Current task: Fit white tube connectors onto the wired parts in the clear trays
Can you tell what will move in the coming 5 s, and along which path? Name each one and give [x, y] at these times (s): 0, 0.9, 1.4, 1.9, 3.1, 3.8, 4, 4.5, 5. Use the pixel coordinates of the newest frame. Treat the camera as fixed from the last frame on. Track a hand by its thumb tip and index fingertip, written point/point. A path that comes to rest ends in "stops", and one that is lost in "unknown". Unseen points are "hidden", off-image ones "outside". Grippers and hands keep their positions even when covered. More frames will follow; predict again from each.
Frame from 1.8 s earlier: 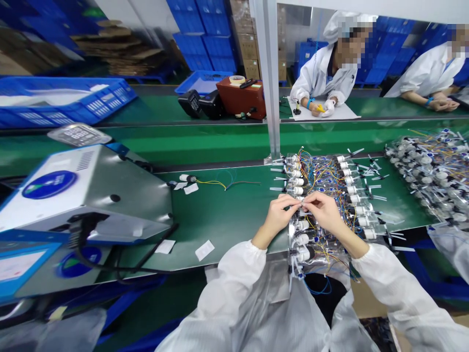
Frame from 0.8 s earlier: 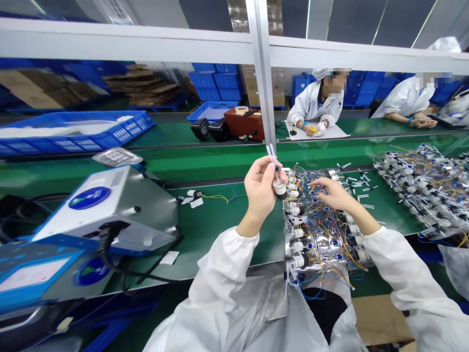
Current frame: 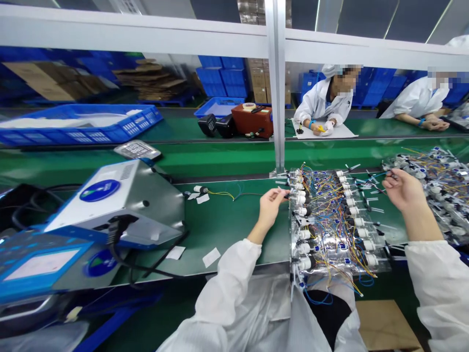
white mini pump with wires and tubes: [299, 198] [299, 204] [300, 207] stops
white mini pump with wires and tubes: [299, 193] [299, 193] [299, 193] [299, 193] [299, 193] [308, 186] [298, 187] [276, 196] [300, 188]
left hand: [285, 192]/[284, 193] [298, 202]/[298, 202] [299, 203]/[300, 203] [299, 203]/[299, 203] [277, 191]/[272, 183] [294, 175]/[291, 179] [279, 178]/[279, 180] [265, 173]/[267, 182] [307, 190]/[305, 186]
right hand: [390, 170]/[394, 173] [300, 202]/[300, 200] [300, 203]/[300, 204] [301, 204]/[302, 204] [304, 209]/[304, 210] [311, 195]/[308, 177] [308, 186]/[306, 181] [311, 178]/[306, 177] [314, 175]/[312, 177]

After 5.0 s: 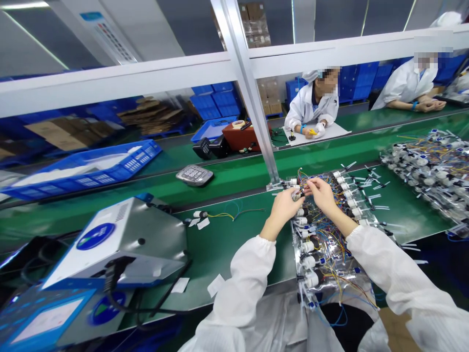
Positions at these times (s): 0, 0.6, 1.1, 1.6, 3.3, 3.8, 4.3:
white mini pump with wires and tubes: [296, 197] [297, 193] [293, 195] [294, 193] hidden [183, 177] hidden
white mini pump with wires and tubes: hidden hidden hidden hidden hidden [241, 208] [222, 221]
right hand: [307, 181]/[306, 183] [305, 187]/[306, 185] [303, 188]/[304, 187] [314, 179]/[316, 180] [310, 185]/[314, 182] [295, 190]/[297, 186] [210, 197]/[212, 183]

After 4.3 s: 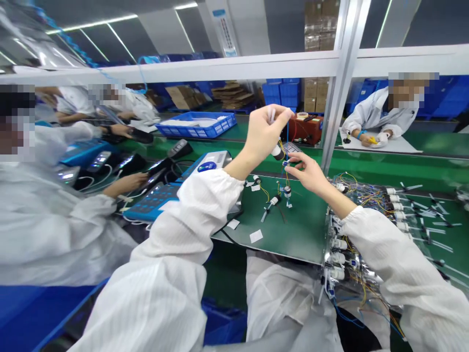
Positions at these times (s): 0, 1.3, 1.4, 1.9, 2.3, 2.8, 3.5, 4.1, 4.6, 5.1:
white mini pump with wires and tubes: hidden [259, 181] [255, 183] [260, 196] [271, 200] [285, 205] stops
white mini pump with wires and tubes: [274, 201] [297, 214] [298, 215] [299, 213] [299, 213] [297, 218] [285, 219] stops
white mini pump with wires and tubes: [287, 191] [310, 182] [312, 183] [316, 180] [311, 187] [313, 190] [314, 179] [312, 179] [327, 195] [334, 193]
right hand: [287, 168]/[289, 159] [315, 143]/[321, 149] [315, 144]/[321, 150] [319, 146]/[325, 150] [323, 142]/[328, 147] [331, 151]/[338, 156] [347, 131]/[352, 138] [339, 139]/[344, 146] [339, 138]/[344, 146] [359, 143]/[357, 144]

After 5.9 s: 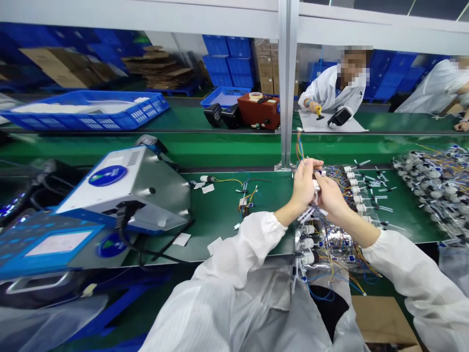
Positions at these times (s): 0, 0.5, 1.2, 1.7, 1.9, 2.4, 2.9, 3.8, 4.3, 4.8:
white mini pump with wires and tubes: [315, 185] [322, 182] [295, 181] [302, 186] [302, 187] [304, 185] [304, 185] stops
left hand: [309, 158]/[317, 168] [324, 179]/[323, 167] [294, 182]/[295, 178] [294, 186]/[295, 181] [299, 183]/[300, 182] [305, 183]/[306, 183] [303, 185]/[304, 187] stops
right hand: [314, 171]/[313, 180] [332, 168]/[323, 171] [402, 153]/[393, 155] [384, 161]/[383, 160] [341, 167]/[345, 164] [307, 182]/[308, 181] [308, 181]/[308, 181] [306, 184]/[306, 185] stops

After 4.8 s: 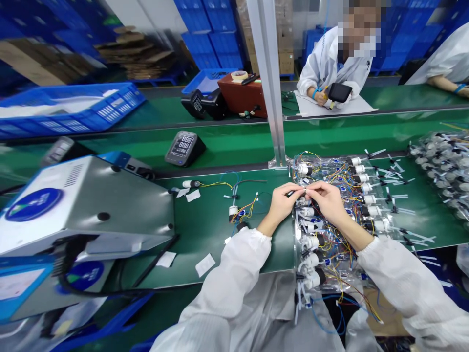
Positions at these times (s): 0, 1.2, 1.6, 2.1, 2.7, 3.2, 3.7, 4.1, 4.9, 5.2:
white mini pump with wires and tubes: [233, 212] [233, 212] [231, 209] [227, 205] [222, 198] [231, 257] [304, 180] [254, 175] [253, 201] [266, 179]
white mini pump with wires and tubes: [243, 228] [243, 228] [243, 228] [242, 234] [260, 241] stops
left hand: [305, 190]/[305, 191] [294, 203]/[295, 183] [251, 202]/[254, 197] [248, 212]/[252, 205] [187, 182]/[199, 181] [102, 167]/[148, 163] [294, 205]/[293, 207] [230, 186]/[232, 182] [231, 219]/[238, 212] [251, 188]/[249, 183]
right hand: [306, 191]/[308, 192] [314, 190]/[313, 191] [294, 198]/[291, 202] [255, 204]/[251, 209] [244, 226]/[243, 207] [185, 291]/[200, 268] [332, 172]/[316, 168] [333, 178]/[332, 179] [318, 172]/[319, 162] [366, 168]/[368, 163]

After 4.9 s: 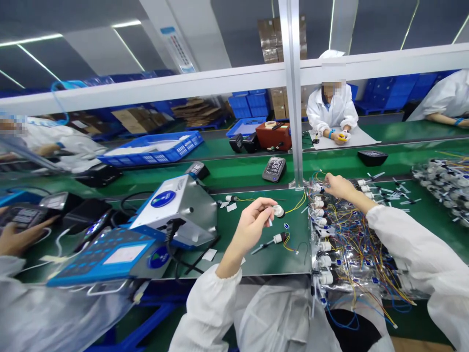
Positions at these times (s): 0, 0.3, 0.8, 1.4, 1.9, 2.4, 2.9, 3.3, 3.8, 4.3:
white mini pump with wires and tubes: [277, 210] [289, 192] [318, 195] [317, 193] [316, 196] stops
left hand: [273, 207]/[276, 205] [283, 192]/[280, 191] [310, 190]/[305, 188] [307, 188]/[307, 185] [311, 195]/[312, 194] stops
right hand: [329, 189]/[329, 182] [363, 182]/[365, 180] [416, 166]/[420, 163] [332, 180]/[336, 177] [314, 193]/[314, 191] stops

